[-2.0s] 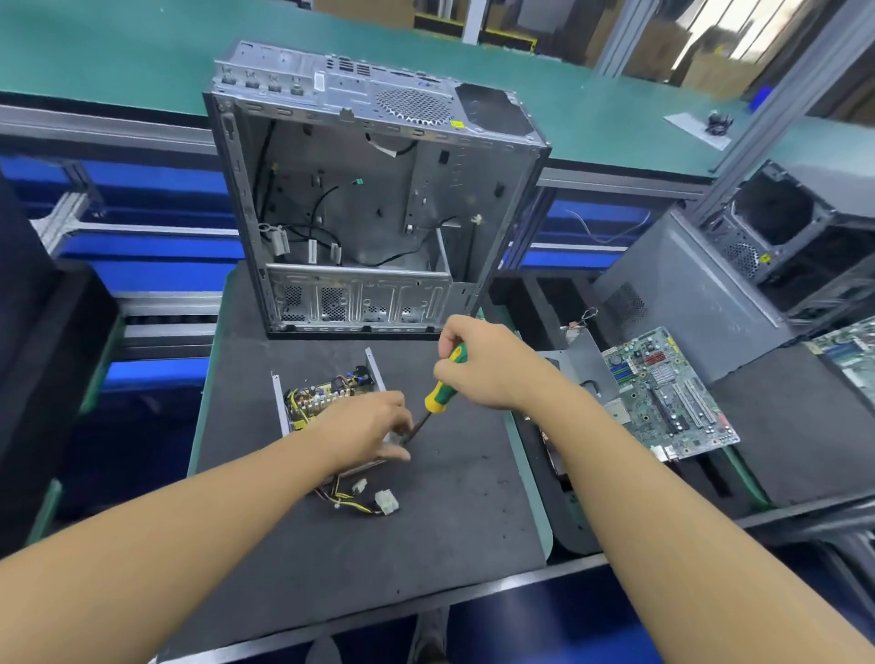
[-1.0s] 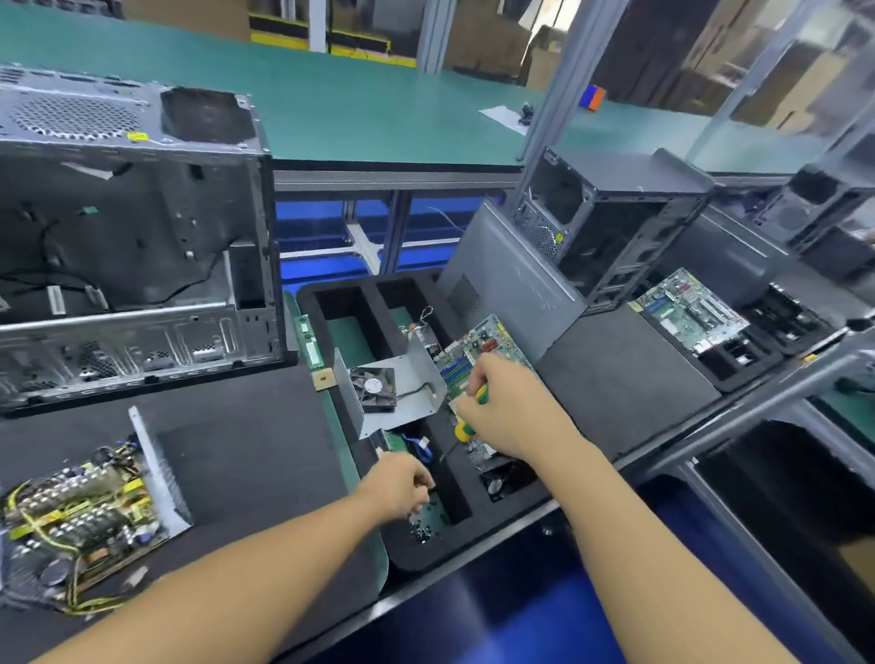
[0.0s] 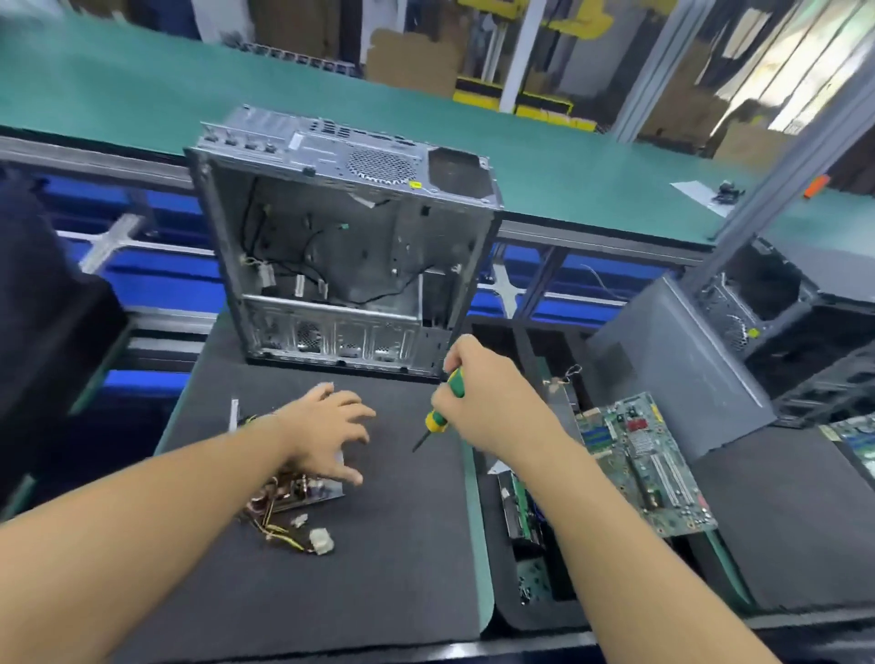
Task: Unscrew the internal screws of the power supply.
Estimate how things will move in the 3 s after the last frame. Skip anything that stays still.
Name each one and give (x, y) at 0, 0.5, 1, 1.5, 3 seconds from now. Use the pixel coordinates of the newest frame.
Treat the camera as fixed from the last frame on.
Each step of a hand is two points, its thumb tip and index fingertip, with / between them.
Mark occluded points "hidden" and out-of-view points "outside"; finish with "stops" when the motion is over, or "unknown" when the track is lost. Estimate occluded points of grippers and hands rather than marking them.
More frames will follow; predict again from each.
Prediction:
green and yellow screwdriver: (437, 418) (308, 439) (266, 430) (279, 462) (224, 474)
power supply circuit board with wires: (284, 486) (276, 464) (277, 465) (276, 478) (242, 490)
metal power supply casing: (323, 486) (325, 451) (328, 460) (315, 443) (316, 412)
left hand: (359, 480)/(365, 440) (275, 464)/(321, 422) (217, 503)/(277, 474) (292, 468)/(292, 456) (245, 451)/(270, 444)
right hand: (442, 385)/(450, 373) (307, 407)/(311, 398) (265, 397)/(269, 389) (279, 422)/(281, 417) (216, 463)/(227, 447)

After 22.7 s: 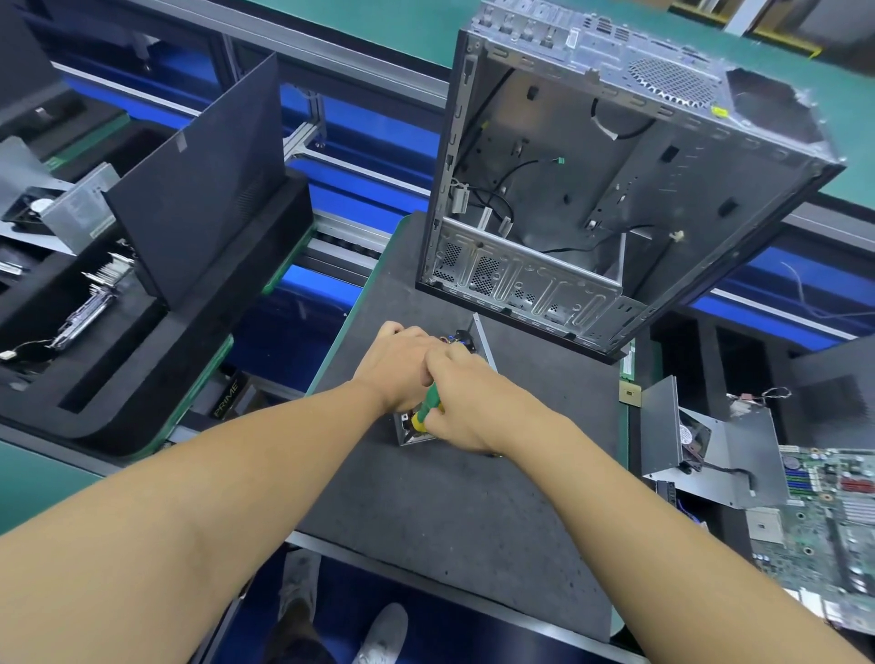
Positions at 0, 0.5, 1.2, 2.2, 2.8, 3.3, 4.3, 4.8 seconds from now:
green and yellow screwdriver: (424, 413) (442, 421) (437, 417) (445, 424) (522, 387) (639, 377) outside (872, 593)
power supply circuit board with wires: (416, 420) (419, 418) (418, 420) (419, 420) (441, 402) (426, 384) stops
metal power supply casing: (483, 345) (481, 341) (482, 344) (481, 343) (482, 376) (476, 361) stops
left hand: (427, 355)/(441, 345) (441, 355)/(459, 345) (441, 359)/(454, 350) (438, 359)/(459, 345) (434, 396)/(472, 381) (546, 413)/(549, 414) (700, 584)/(706, 591) (699, 561)/(696, 556)
right hand: (430, 408)/(428, 379) (443, 404)/(445, 390) (439, 403)/(441, 389) (451, 408)/(449, 397) (538, 354)/(547, 345) (673, 350)/(688, 344) outside outside

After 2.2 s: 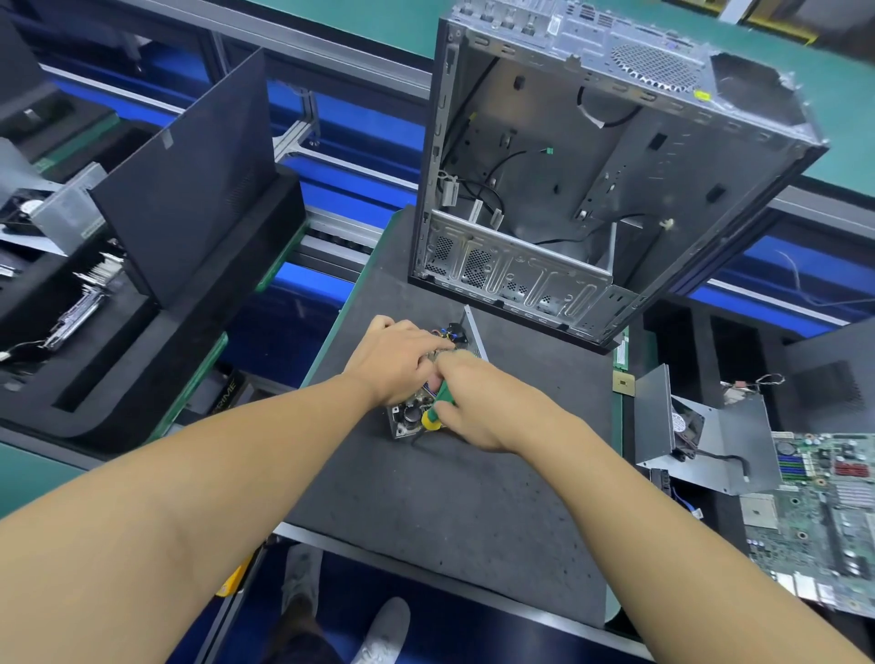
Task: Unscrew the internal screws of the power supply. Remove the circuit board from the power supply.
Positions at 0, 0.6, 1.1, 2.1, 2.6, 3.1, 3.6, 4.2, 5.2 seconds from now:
green and yellow screwdriver: (435, 415) (509, 375) (625, 363) outside (859, 572) (607, 413) (551, 375) (552, 374) (543, 393)
power supply circuit board with wires: (413, 413) (434, 396) (420, 377) (420, 377) (420, 377) (442, 392) (432, 391) (428, 390) (450, 464)
metal power supply casing: (473, 335) (475, 368) (468, 354) (468, 354) (468, 354) (479, 368) (474, 373) (476, 371) (491, 412)
left hand: (428, 351)/(449, 337) (425, 388)/(463, 373) (536, 402)/(539, 403) (694, 569)/(700, 577) (692, 546)/(689, 542) (488, 422)/(472, 362) (439, 421)/(448, 332) (442, 382)/(432, 357) (469, 467)/(443, 425)
right hand: (441, 399)/(439, 389) (524, 343)/(533, 333) (658, 335)/(673, 329) outside outside (614, 393)/(635, 386) (571, 361)/(592, 366) (565, 368)/(580, 364) (519, 387)/(532, 387)

